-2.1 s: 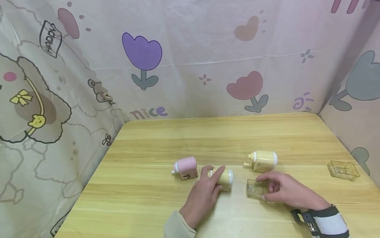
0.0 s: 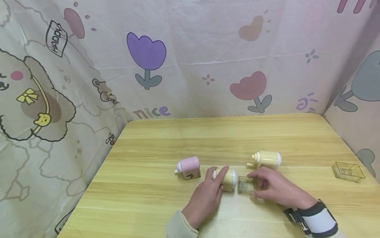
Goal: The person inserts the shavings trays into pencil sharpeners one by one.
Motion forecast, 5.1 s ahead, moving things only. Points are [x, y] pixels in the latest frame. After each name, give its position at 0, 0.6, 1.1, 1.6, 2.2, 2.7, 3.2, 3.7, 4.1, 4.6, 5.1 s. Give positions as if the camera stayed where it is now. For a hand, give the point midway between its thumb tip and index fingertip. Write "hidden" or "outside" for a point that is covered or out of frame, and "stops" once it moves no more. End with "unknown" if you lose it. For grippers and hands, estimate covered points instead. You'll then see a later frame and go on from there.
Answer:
clear yellow shavings tray: [248, 186] [243, 184] [241, 184] stops
right hand: [248, 187] [243, 187] [240, 187] [237, 185] [235, 185] stops

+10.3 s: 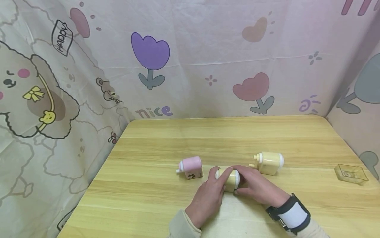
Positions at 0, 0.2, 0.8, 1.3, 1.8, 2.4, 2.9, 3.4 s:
yellow pencil sharpener: [229, 179] [229, 179] [229, 179] [229, 179] [228, 167] [227, 164] stops
left hand: [226, 179] [226, 179] [226, 179] [226, 179] [225, 166] [223, 161] [232, 184] [231, 191]
right hand: [228, 184] [228, 183] [227, 183] [233, 181] [244, 184] [248, 186] [260, 185] [288, 173]

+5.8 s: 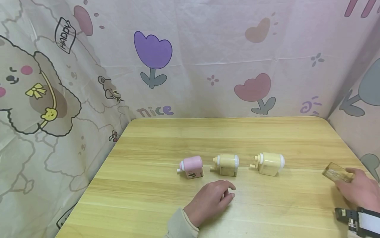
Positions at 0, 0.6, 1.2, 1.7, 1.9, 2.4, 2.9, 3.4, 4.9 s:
yellow pencil sharpener: [270, 163] [270, 163] [270, 163] [270, 163] [270, 163] [270, 163] [270, 163] [272, 164] [255, 181]
clear yellow shavings tray: [338, 174] [327, 172] [305, 178] [298, 185] [295, 187] [290, 192] stops
left hand: [232, 194] [231, 194] [232, 195] [232, 195] [232, 195] [233, 196] [247, 197] [273, 168] [255, 178]
right hand: [346, 178] [331, 173] [308, 180] [301, 190] [299, 191] [294, 195] [295, 199] stops

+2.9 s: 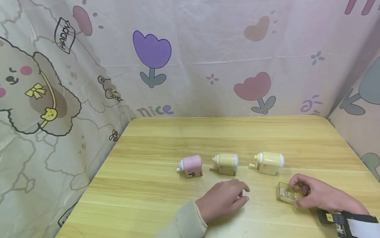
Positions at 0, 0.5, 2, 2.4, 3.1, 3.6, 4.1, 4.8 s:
yellow pencil sharpener: [270, 163] [271, 163] [254, 180] [245, 188] [249, 187] stops
clear yellow shavings tray: [289, 194] [289, 195] [288, 193] [285, 192] [272, 192] [266, 194] [266, 194] [263, 194]
left hand: [246, 196] [272, 167] [254, 177] [244, 187] stops
right hand: [294, 199] [293, 199] [291, 197] [288, 195] [276, 197] [269, 199] [267, 198] [262, 197]

